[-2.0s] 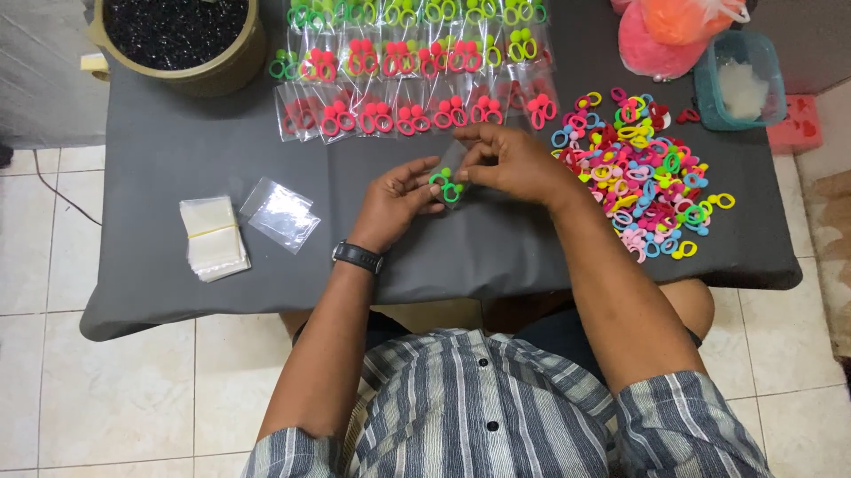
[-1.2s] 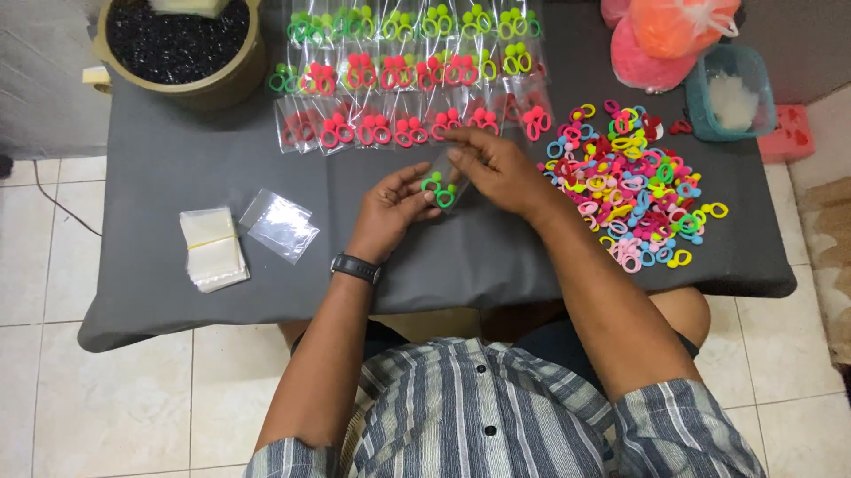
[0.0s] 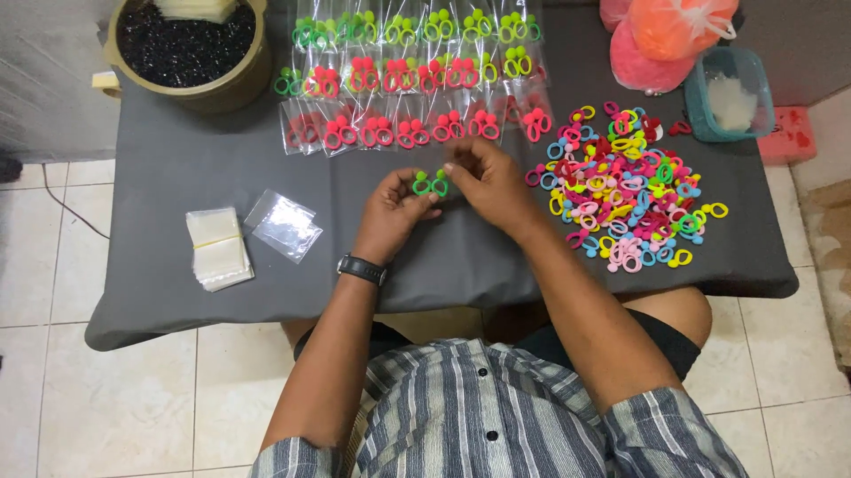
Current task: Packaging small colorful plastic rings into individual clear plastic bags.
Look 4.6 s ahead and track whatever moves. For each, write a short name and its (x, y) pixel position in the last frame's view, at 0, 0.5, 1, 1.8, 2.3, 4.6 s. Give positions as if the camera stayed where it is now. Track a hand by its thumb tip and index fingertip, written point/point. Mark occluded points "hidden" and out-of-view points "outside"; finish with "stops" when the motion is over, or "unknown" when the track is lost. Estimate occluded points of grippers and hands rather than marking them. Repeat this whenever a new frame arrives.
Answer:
clear bag with two green rings: (431, 181) (434, 191) (435, 187) (424, 181) (444, 74) (408, 21)
left hand: (434, 196)/(424, 173) (442, 206)/(433, 174) (442, 205)/(432, 170) (435, 194)/(422, 166) (431, 195)/(427, 170) (322, 243)/(313, 232)
right hand: (448, 171)/(445, 149) (446, 191)/(437, 184) (449, 189)/(444, 182) (446, 185)/(446, 172) (463, 89)/(462, 83) (604, 397)/(623, 370)

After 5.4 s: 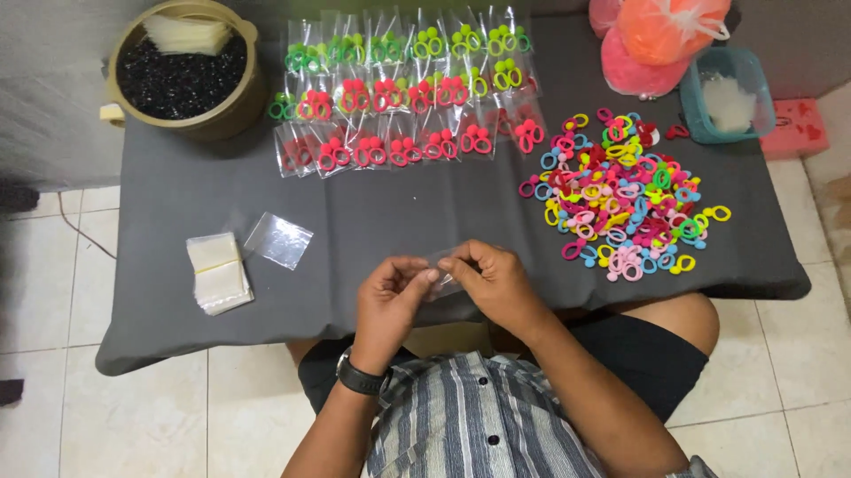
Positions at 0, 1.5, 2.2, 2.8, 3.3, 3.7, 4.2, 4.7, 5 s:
small clear plastic bag: (440, 274) (456, 251) (458, 262) (470, 255) (431, 220) (403, 208) (409, 208) (427, 215) (424, 216)
green ring with lime bead: hidden hidden hidden hidden hidden hidden (609, 128) (478, 185) (430, 206)
left hand: (434, 271)/(427, 260) (445, 257)/(444, 239) (439, 265)/(459, 235) (478, 287)/(468, 226) (435, 241)/(417, 199) (409, 229)/(380, 191) (413, 229)/(387, 190) (428, 235)/(405, 193) (431, 239)/(408, 195)
right hand: (442, 257)/(449, 270) (472, 245)/(468, 243) (461, 272)/(449, 264) (478, 254)/(458, 253) (550, 174)/(540, 165) (601, 147)/(598, 139) (625, 134)/(616, 122) (485, 183)/(485, 166) (439, 206)/(437, 191)

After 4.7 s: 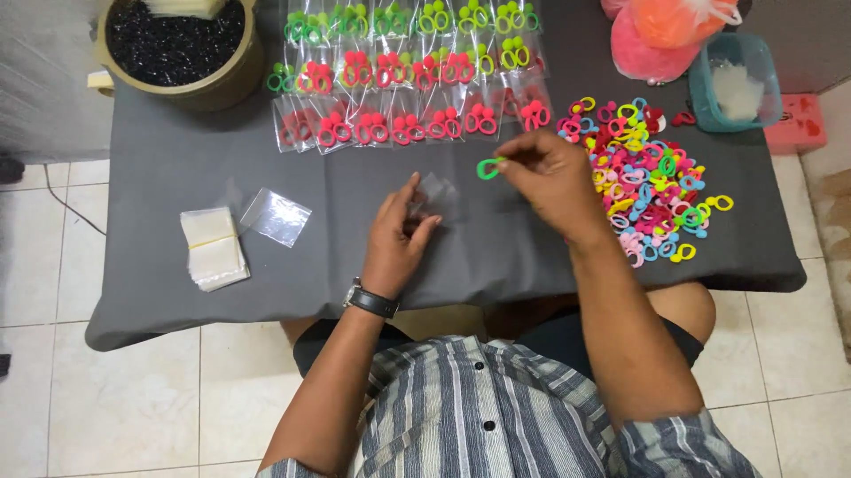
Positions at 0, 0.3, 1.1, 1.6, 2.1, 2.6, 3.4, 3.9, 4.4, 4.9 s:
small clear plastic bag: (435, 198) (432, 198) (426, 203) (424, 204) (428, 208) (421, 196) (416, 207) (430, 209) stops
green ring with lime bead: (491, 167) (441, 188) (429, 204) (417, 210) (420, 214) (407, 202) (408, 206) (424, 209) stops
green ring with lime bead: (668, 163) (668, 163) (668, 163) (668, 163) (668, 163) (668, 163) (576, 167) (509, 169) (614, 156) (614, 158)
green ring with lime bead: hidden hidden hidden hidden hidden hidden hidden (496, 176) (597, 161) (599, 169)
left hand: (435, 219)/(414, 174) (439, 222)/(417, 176) (439, 225)/(424, 186) (437, 226)/(421, 187) (436, 226)/(426, 186) (416, 208)/(415, 188) (419, 208)/(419, 203) (435, 220)/(429, 197) (437, 224)/(434, 201) (434, 225)/(434, 203)
right hand: (498, 165)/(499, 148) (449, 188)/(449, 172) (437, 204)/(435, 189) (433, 211)/(428, 197) (438, 209)/(428, 200) (584, 154)/(581, 144) (664, 157)/(667, 141) (521, 163)/(526, 145) (617, 163)/(620, 144) (622, 161)/(623, 140)

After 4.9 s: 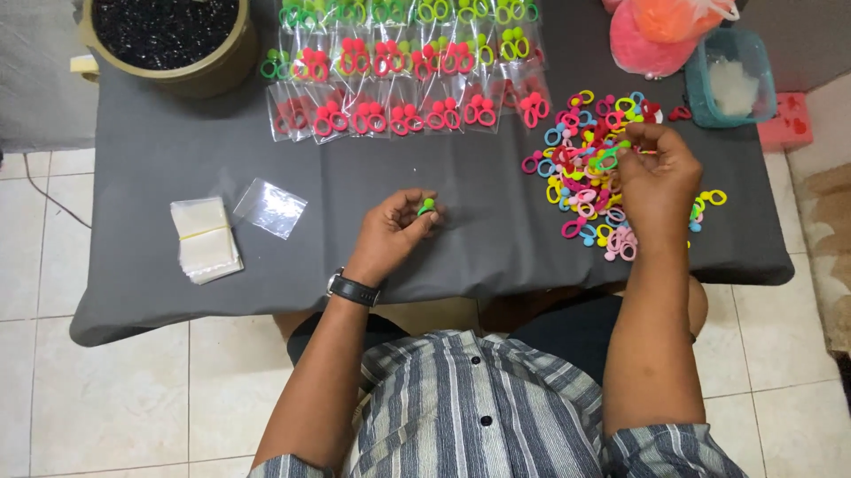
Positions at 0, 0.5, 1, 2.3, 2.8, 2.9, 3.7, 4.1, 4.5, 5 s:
small clear plastic bag: (431, 206) (428, 204) (431, 208) (440, 202) (439, 206) (439, 208) (438, 205) (409, 172) (367, 18) outside
green ring with lime bead: (427, 206) (424, 204) (428, 208) (427, 204) (427, 207) (428, 208) (426, 209) (398, 180) (358, 26) (379, 20)
green ring with lime bead: (616, 151) (629, 150) (465, 173) (446, 210) (446, 217) (446, 220) (446, 213) (417, 178) (375, 29) (436, 5)
green ring with lime bead: (601, 162) (614, 190) (614, 190) (614, 190) (614, 190) (614, 190) (614, 190) hidden hidden hidden
left hand: (434, 218)/(434, 196) (433, 216)/(433, 197) (438, 220)/(436, 195) (434, 219)/(434, 189) (433, 220)/(431, 189) (434, 221)/(433, 189) (440, 221)/(433, 191) (412, 186)/(401, 165) (380, 43)/outside outside
right hand: (623, 155)/(624, 133) (643, 144)/(645, 130) (477, 172)/(470, 160) (457, 211)/(449, 193) (455, 215)/(448, 201) (450, 214)/(444, 206) (454, 190)/(456, 164) (445, 223)/(441, 215) (449, 221)/(443, 215) (449, 212)/(443, 207)

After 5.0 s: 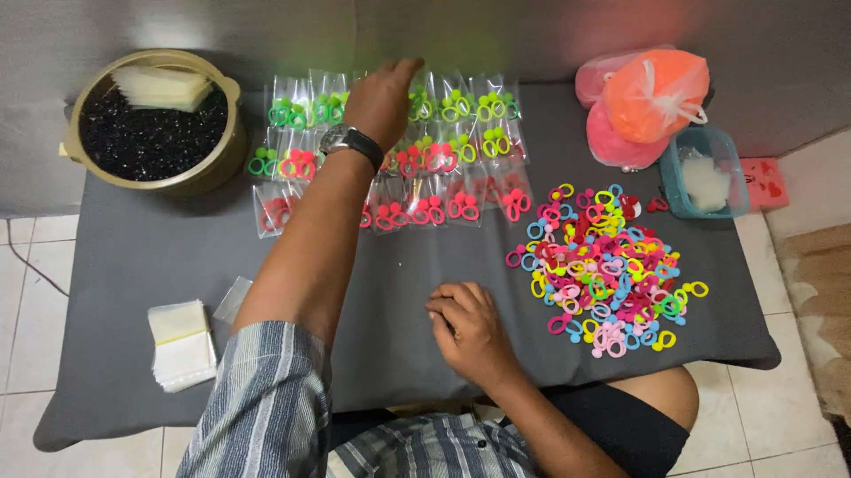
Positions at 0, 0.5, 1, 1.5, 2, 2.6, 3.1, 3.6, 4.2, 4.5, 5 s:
small clear plastic bag: (235, 299) (235, 299) (235, 299) (235, 299) (235, 299) (232, 297) (281, 294) (287, 316) (432, 304) (435, 292) (436, 307)
green ring with lime bead: (366, 125) (386, 119) (404, 113) stops
left hand: (385, 96)/(420, 60) (383, 102)/(413, 84) (409, 309)/(410, 278) (408, 318)/(407, 293) (405, 315)/(403, 296) (309, 321)/(293, 299) (306, 327)/(309, 316) (294, 327)/(291, 323) (428, 309)/(416, 291) (426, 298)/(424, 286) (434, 315)/(432, 316)
right hand: (435, 313)/(428, 307) (434, 312)/(427, 305) (432, 313)/(428, 311) (439, 310)/(445, 290) (456, 264)/(486, 234) (537, 268)/(537, 262) (584, 258)/(585, 242) (598, 253)/(600, 241) (442, 305)/(450, 293) (443, 307)/(454, 288) (444, 325)/(445, 306)

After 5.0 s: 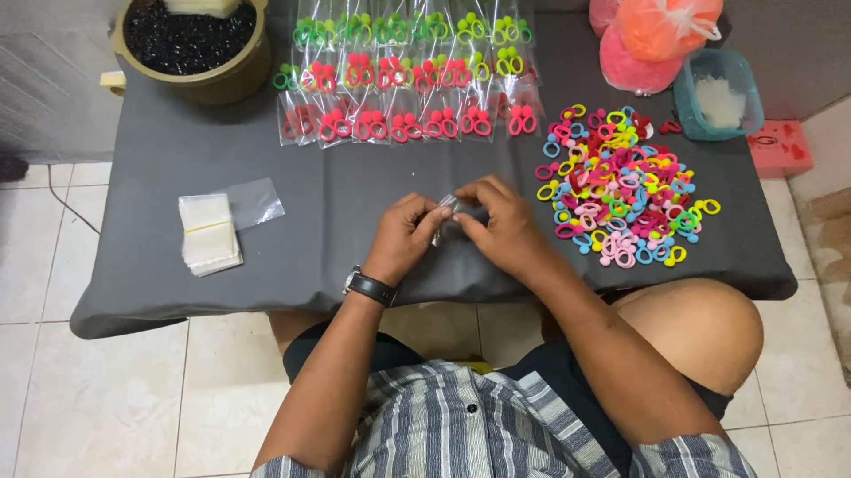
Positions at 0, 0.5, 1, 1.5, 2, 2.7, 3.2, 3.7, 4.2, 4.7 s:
small clear plastic bag: (448, 214) (449, 216) (442, 203) (443, 211) (449, 203) (456, 214) (436, 200) (435, 197) (438, 203) (448, 221)
green ring with lime bead: hidden hidden hidden hidden hidden hidden hidden (621, 165) (455, 185) (450, 211)
left hand: (446, 210)/(444, 215) (451, 212)/(443, 211) (438, 215)/(434, 177) (432, 211)/(436, 184) (444, 232)/(423, 172) (458, 242)/(452, 188) (434, 219)/(420, 176) (433, 217)/(413, 174) (442, 224)/(424, 177) (445, 229)/(434, 197)
right hand: (455, 218)/(457, 197) (463, 216)/(465, 210) (459, 204)/(462, 196) (447, 212)/(436, 205) (461, 213)/(443, 193) (469, 230)/(456, 206) (579, 181)/(594, 170) (621, 169)/(618, 155) (457, 188)/(466, 171) (455, 201)/(456, 191)

